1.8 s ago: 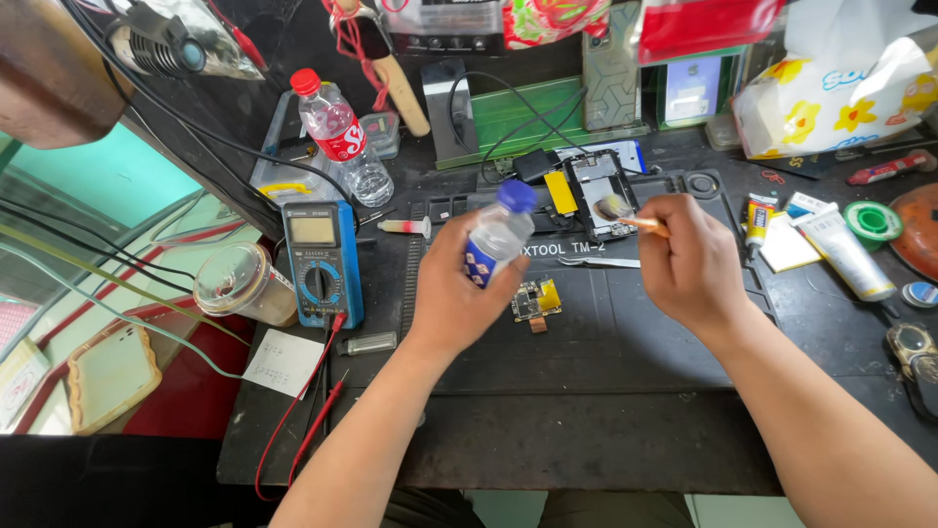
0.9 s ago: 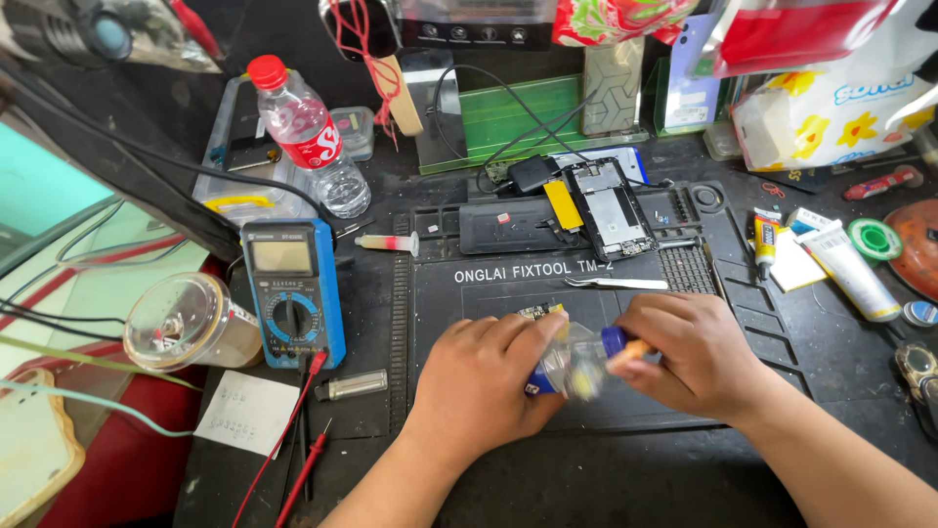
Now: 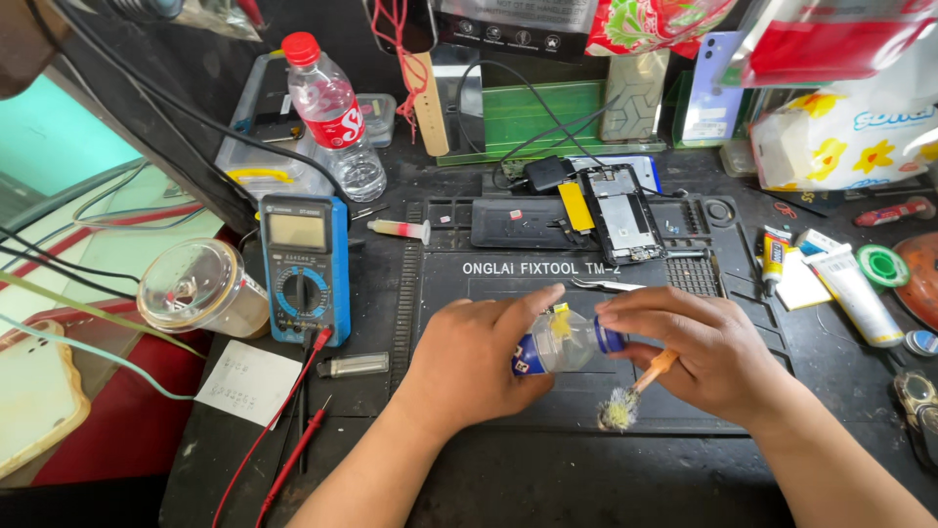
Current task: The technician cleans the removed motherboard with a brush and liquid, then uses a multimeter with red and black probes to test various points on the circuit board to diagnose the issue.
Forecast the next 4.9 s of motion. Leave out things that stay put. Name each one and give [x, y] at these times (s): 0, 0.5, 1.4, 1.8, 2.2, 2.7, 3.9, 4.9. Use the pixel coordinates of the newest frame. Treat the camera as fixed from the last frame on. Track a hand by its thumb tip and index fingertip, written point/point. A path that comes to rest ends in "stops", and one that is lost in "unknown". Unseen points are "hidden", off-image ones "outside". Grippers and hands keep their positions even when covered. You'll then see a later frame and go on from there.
clear thinner bottle with blue and white label: [554, 343] [501, 279] [540, 312] [536, 314] [502, 279] [471, 288] [534, 292] [574, 344]
blue bottle cap: [610, 333] [629, 336] [622, 343] [622, 343] [622, 343] [622, 343] [651, 281] [637, 330]
orange toothbrush: [654, 371] [617, 328] [588, 316] [583, 306] [677, 252] [648, 263] [754, 246] [656, 258]
left hand: [546, 385]/[555, 295] [514, 306]/[494, 254] [522, 339]/[547, 292] [522, 341]/[545, 287] [530, 317]/[492, 244] [393, 260]/[489, 255] [546, 334]/[527, 273] [581, 383]/[567, 320]
right hand: [618, 362]/[608, 333] [637, 357]/[617, 329] [619, 329]/[612, 328] [627, 319]/[621, 330] [725, 267]/[729, 261] [663, 286]/[670, 271] [669, 312]/[723, 301] [637, 299]/[662, 307]

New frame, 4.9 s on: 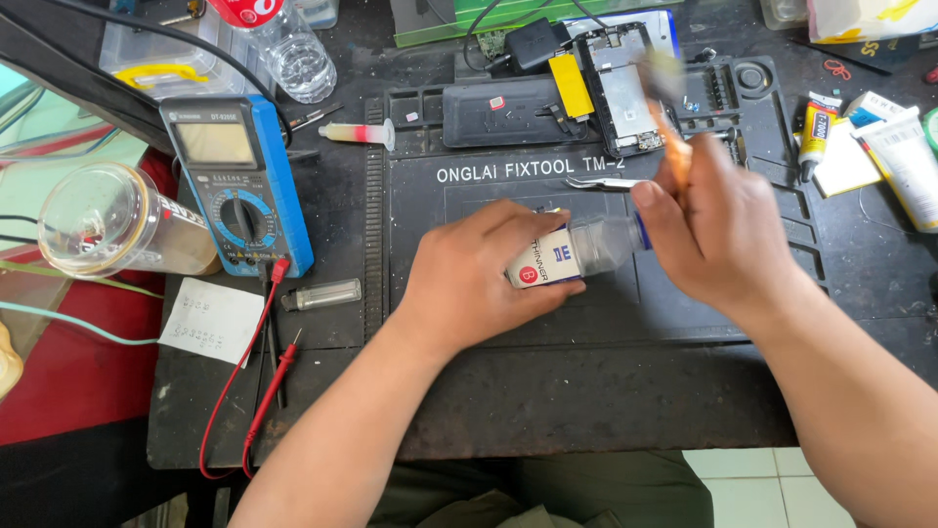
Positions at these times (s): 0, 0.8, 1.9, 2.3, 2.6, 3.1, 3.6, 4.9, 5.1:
clear thinner bottle with blue and white label: [569, 252] [513, 148] [369, 32] stops
blue bottle cap: [643, 232] [575, 89] outside outside outside hidden hidden hidden hidden
orange toothbrush: [673, 139] [680, 111] [637, 137] [625, 154] [623, 156] [624, 154] [626, 161] [549, 225] [563, 225]
small phone motherboard with yellow patch: [543, 237] [543, 237] [543, 237] [543, 237] [540, 233] [502, 202] [504, 172] [492, 191] [486, 193]
left hand: [576, 295]/[560, 224] [536, 196]/[489, 124] [433, 49]/[317, 45] [534, 231]/[508, 194] [539, 271]/[513, 220] [498, 218]/[485, 222] [413, 142]/[525, 112] [380, 188]/[487, 112] [372, 190]/[485, 113]
right hand: [646, 194]/[676, 202] [674, 166]/[693, 165] [666, 168]/[683, 181] [646, 183]/[651, 185] [640, 182]/[654, 194] [641, 182]/[643, 185] [674, 185]/[637, 200] [590, 245]/[600, 265] [607, 241]/[616, 253]

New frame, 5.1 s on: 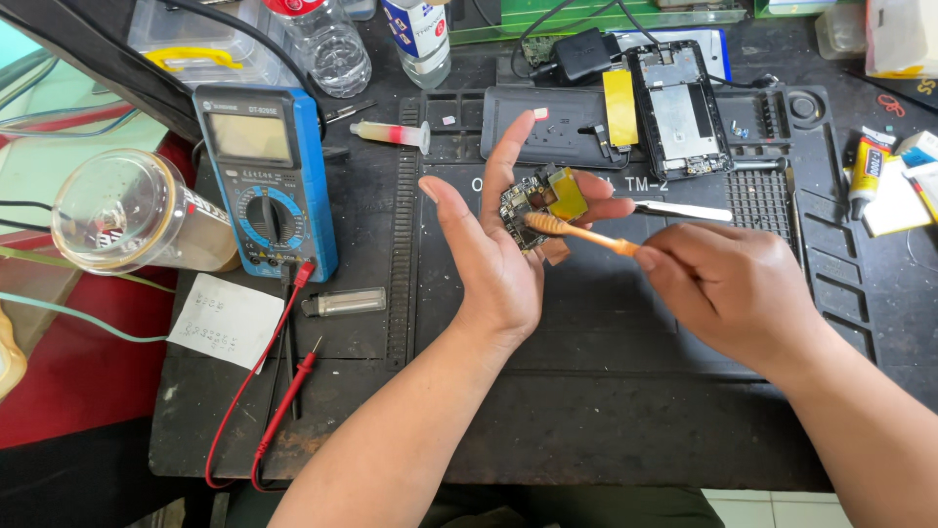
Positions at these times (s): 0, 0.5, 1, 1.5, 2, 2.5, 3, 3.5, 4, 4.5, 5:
orange toothbrush: [604, 241] [604, 246] [677, 203] [738, 161] [768, 138] [770, 141] [770, 156] [773, 155] [769, 172] [781, 171] [777, 170]
small phone motherboard with yellow patch: [542, 205] [548, 209] [549, 211] [615, 231] [637, 199] stops
left hand: [424, 194]/[542, 120] [426, 199]/[543, 120] [461, 188]/[544, 124] [562, 194]/[631, 169] [580, 205]/[601, 219] [599, 207]/[605, 229] [601, 206]/[595, 232] [594, 215]/[599, 230] [591, 220]/[593, 220] [597, 221]/[601, 210] [598, 212]/[599, 225]
right hand: [652, 262]/[658, 274] [654, 263]/[657, 278] [709, 243]/[697, 267] [657, 260]/[700, 256] [669, 232]/[717, 230] [667, 235]/[725, 233] [660, 242]/[727, 246] [665, 237]/[731, 243] [662, 240]/[730, 256] [673, 237]/[739, 250] [666, 240]/[734, 250]

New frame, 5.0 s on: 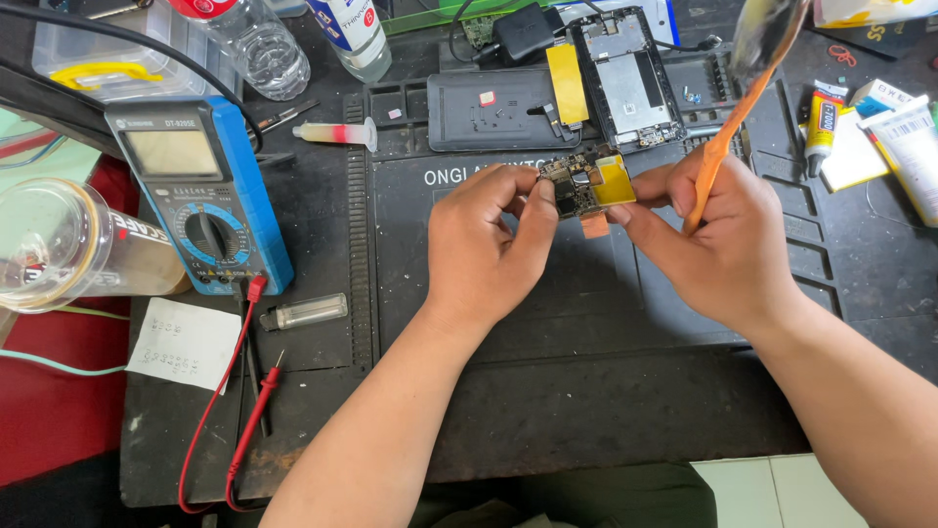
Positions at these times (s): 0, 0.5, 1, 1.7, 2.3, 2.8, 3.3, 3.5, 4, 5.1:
orange toothbrush: [723, 136] [715, 122] [649, 145] [543, 245] [549, 240] [540, 256] [559, 229] [555, 239] [556, 229] [552, 241]
small phone motherboard with yellow patch: [588, 183] [590, 178] [543, 228] [483, 208] [483, 211] [474, 203] [466, 203] [468, 203] [487, 211] [458, 207]
left hand: [544, 197]/[549, 210] [548, 192]/[547, 217] [456, 177]/[558, 156] [349, 198]/[443, 122] [349, 213]/[444, 120] [326, 207]/[428, 119] [316, 207]/[423, 122] [319, 210]/[421, 124] [340, 215]/[445, 125] [312, 220]/[413, 128]
right hand: [622, 218]/[688, 222] [617, 215]/[686, 215] [584, 254]/[645, 251] [579, 269]/[607, 280] [581, 268]/[606, 278] [568, 286]/[597, 290] [589, 251]/[613, 255] [584, 261]/[610, 264] [587, 255]/[624, 266] [581, 269]/[615, 271]

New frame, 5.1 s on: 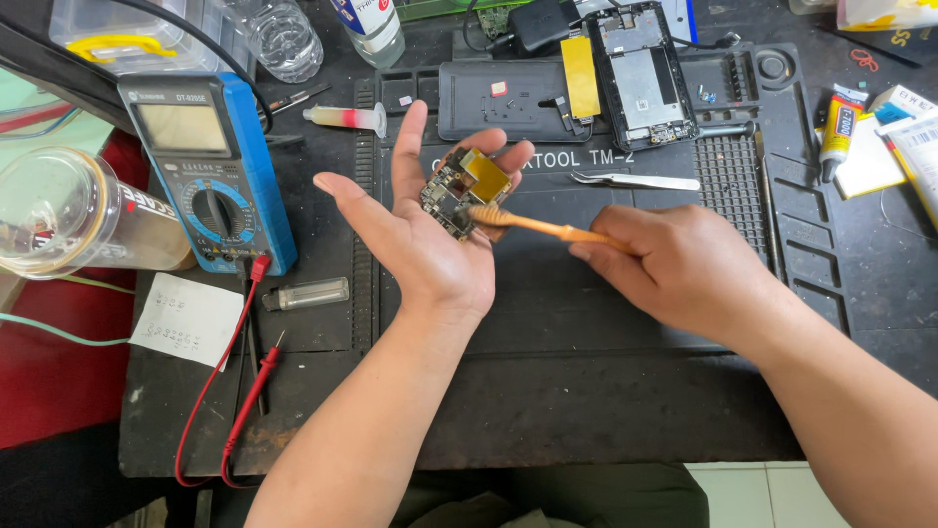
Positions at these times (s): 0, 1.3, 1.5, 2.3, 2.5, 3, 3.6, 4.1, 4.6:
orange toothbrush: [557, 230] [563, 207] [632, 159] [591, 248] [577, 290] [572, 271] [617, 180] [589, 200] [616, 213]
small phone motherboard with yellow patch: [465, 189] [497, 194] [489, 191] [511, 197] [519, 202] [527, 205] [522, 214] [521, 215] [506, 199]
left hand: [319, 194]/[423, 108] [365, 178]/[477, 113] [361, 172]/[473, 110] [411, 154]/[512, 120] [432, 150]/[530, 125] [459, 143]/[544, 127] [448, 148]/[520, 113] [448, 156]/[529, 117] [424, 141]/[516, 131]
right hand: [585, 259]/[619, 263] [587, 230]/[609, 235] [644, 184]/[657, 197] [592, 277]/[586, 206] [594, 306]/[574, 227] [596, 297]/[585, 249] [647, 182]/[662, 194] [618, 205]/[632, 217] [650, 197]/[656, 211]

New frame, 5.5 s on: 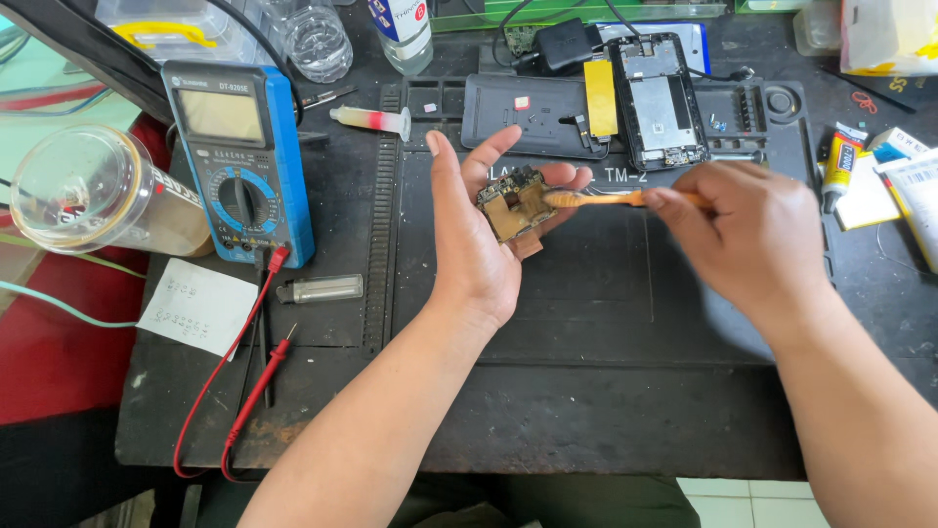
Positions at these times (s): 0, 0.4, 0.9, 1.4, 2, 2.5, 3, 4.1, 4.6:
orange toothbrush: [623, 198] [590, 212] [633, 225] [701, 134] [557, 223] [539, 235] [535, 239] [545, 226] [545, 243]
small phone motherboard with yellow patch: [516, 202] [510, 205] [561, 213] [559, 209] [501, 192] [505, 199] [491, 189] [510, 181] [476, 180]
left hand: [431, 145]/[519, 136] [432, 152]/[489, 116] [488, 192]/[511, 147] [465, 182]/[568, 145] [394, 176]/[492, 117] [392, 191]/[477, 115] [379, 182]/[468, 103] [381, 167]/[482, 91] [334, 166]/[440, 116]
right hand: [657, 199]/[681, 214] [631, 225]/[671, 253] [575, 269]/[603, 220] [597, 222]/[659, 230] [597, 258]/[606, 274] [569, 280]/[596, 295] [565, 283]/[591, 303] [586, 263]/[599, 281] [587, 269]/[617, 286]

